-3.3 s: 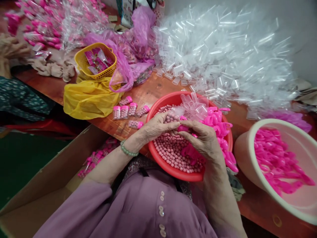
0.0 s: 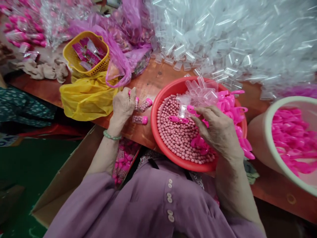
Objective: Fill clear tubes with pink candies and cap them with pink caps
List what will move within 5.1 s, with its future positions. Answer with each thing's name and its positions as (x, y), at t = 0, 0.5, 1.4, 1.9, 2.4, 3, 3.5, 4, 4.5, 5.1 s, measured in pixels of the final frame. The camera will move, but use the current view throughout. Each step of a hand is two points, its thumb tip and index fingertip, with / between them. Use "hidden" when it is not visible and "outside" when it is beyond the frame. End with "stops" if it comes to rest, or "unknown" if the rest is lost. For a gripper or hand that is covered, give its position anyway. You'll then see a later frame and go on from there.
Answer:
clear plastic tube: hidden hidden hidden (189, 97) (193, 140) (196, 146) (195, 143) (195, 142) (189, 139) (198, 135)
right hand: (192, 117)/(189, 111) (173, 121)/(170, 120) (182, 102)/(181, 100) (195, 97)/(191, 87) (200, 140)/(191, 130) (199, 152)/(192, 143) (199, 146)/(197, 142) (199, 145)/(197, 141) (193, 142)/(191, 137) (205, 134)/(206, 128)

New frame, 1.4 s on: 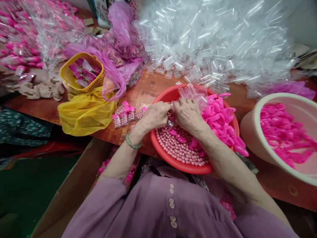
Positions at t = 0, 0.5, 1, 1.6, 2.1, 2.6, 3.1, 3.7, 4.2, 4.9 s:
clear tube of pink candies: (170, 122) hidden hidden hidden (172, 123) hidden hidden hidden (182, 131) (177, 123)
clear plastic tube: hidden (181, 104) (189, 144) (193, 149) (192, 146) (191, 145) (186, 143) (194, 138) (201, 138) (178, 146)
left hand: (164, 114)/(169, 113) (169, 126)/(168, 125) (166, 130)/(165, 129) (166, 131)/(167, 132) (175, 132)/(176, 126) (167, 129)/(170, 123) (167, 129)/(166, 131) (173, 142)/(175, 143) (185, 142)/(188, 133) (179, 127)/(183, 126)
right hand: (176, 108)/(175, 106) (187, 103)/(182, 95) (196, 144)/(186, 135) (197, 155)/(190, 147) (196, 149)/(194, 145) (196, 148)/(194, 144) (190, 146)/(188, 141) (200, 137)/(201, 131) (205, 137)/(205, 130) (181, 147)/(181, 147)

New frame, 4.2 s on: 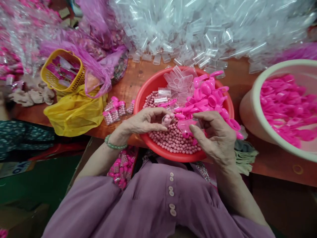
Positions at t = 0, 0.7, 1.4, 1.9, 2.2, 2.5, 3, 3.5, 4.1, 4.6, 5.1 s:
clear tube of pink candies: (167, 120) (159, 112) (159, 115) (146, 101) (148, 102) (150, 104) (149, 104) (152, 106) (156, 111) (154, 109) (153, 110)
pink cap: hidden hidden hidden hidden hidden (175, 92) (175, 95) (172, 109) (161, 102) (154, 101) (153, 101)
clear plastic tube: (186, 126) (166, 136) (164, 133) (162, 131) (162, 131) (162, 131) (162, 131) (162, 131) (162, 131) hidden hidden
left hand: (169, 132)/(174, 121) (159, 116)/(167, 115) (163, 125)/(170, 118) (157, 98)/(154, 99) (161, 102)/(156, 99) (164, 104)/(159, 102) (165, 107)/(159, 103) (167, 109)/(162, 103) (172, 120)/(173, 107) (161, 114)/(163, 116) (158, 110)/(161, 116)
right hand: (190, 125)/(190, 117) (168, 137)/(169, 137) (158, 121)/(169, 117) (167, 112)/(166, 111) (166, 115)/(164, 112) (171, 95)/(173, 89) (172, 99)/(172, 90) (170, 112)/(163, 105) (156, 101)/(160, 95) (151, 122)/(153, 94) (153, 118)/(152, 94)

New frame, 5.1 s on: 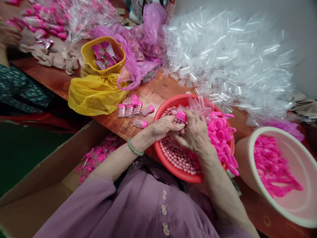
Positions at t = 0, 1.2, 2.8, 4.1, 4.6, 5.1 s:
clear tube of pink candies: (178, 123) (177, 124) (180, 129) (176, 127) (174, 130) (138, 107)
pink cap: (181, 116) (181, 118) (184, 124) (181, 118) (177, 122) (141, 100)
left hand: (191, 126)/(182, 131) (192, 132)/(191, 128) (194, 140)/(183, 133) (184, 107)/(188, 113) (179, 112)/(179, 121) (140, 93)/(143, 103)
right hand: (172, 130)/(181, 110) (174, 132)/(179, 110) (184, 126)/(182, 119) (170, 128)/(180, 110) (168, 128)/(174, 114) (180, 138)/(179, 134)

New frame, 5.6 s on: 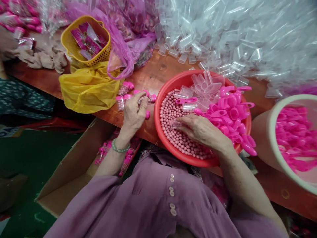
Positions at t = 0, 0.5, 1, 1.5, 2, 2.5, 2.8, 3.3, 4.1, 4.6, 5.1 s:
clear plastic tube: (176, 124) (171, 105) (176, 122) (179, 122) (182, 123) (184, 118) (186, 118) (183, 116) (178, 113) (178, 113) (183, 117)
pink cap: hidden hidden hidden hidden hidden hidden hidden hidden (213, 107) (194, 117) (210, 111)
left hand: (147, 97)/(148, 93) (162, 114)/(169, 99) (161, 113)/(169, 99) (188, 142)/(178, 131) (180, 124)/(178, 124) (184, 124)/(186, 121) (189, 123)/(188, 121) (190, 123)/(188, 114) (193, 119)/(186, 114) (193, 119)/(186, 114) (192, 127)/(191, 115)
right hand: (177, 126)/(178, 127) (174, 110)/(167, 99) (177, 124)/(174, 126) (179, 125)/(180, 131) (171, 113)/(179, 121) (190, 105)/(182, 114) (192, 110)/(184, 114) (187, 126)/(179, 125) (211, 108)/(214, 103) (193, 122)/(188, 112) (205, 112)/(211, 108)

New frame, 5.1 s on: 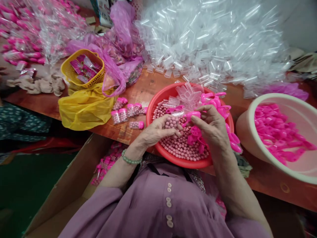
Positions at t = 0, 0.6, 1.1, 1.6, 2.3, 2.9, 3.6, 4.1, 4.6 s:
pink cap: (193, 116) (181, 117) (182, 116) (183, 117) (185, 114) (188, 110) (176, 113) stops
left hand: (179, 131)/(178, 121) (176, 133)/(181, 128) (178, 134)/(182, 127) (176, 140)/(183, 127) (177, 132)/(183, 122) (177, 123)/(179, 115) (182, 126)/(184, 121) (182, 126)/(182, 122) (181, 123)/(178, 126)
right hand: (188, 117)/(193, 113) (178, 117)/(183, 114) (179, 115)/(183, 113) (180, 117)/(184, 115) (182, 114)/(185, 111) (187, 109)/(192, 106) (177, 113)/(180, 110) (175, 116)/(175, 113) (171, 129)/(171, 113)

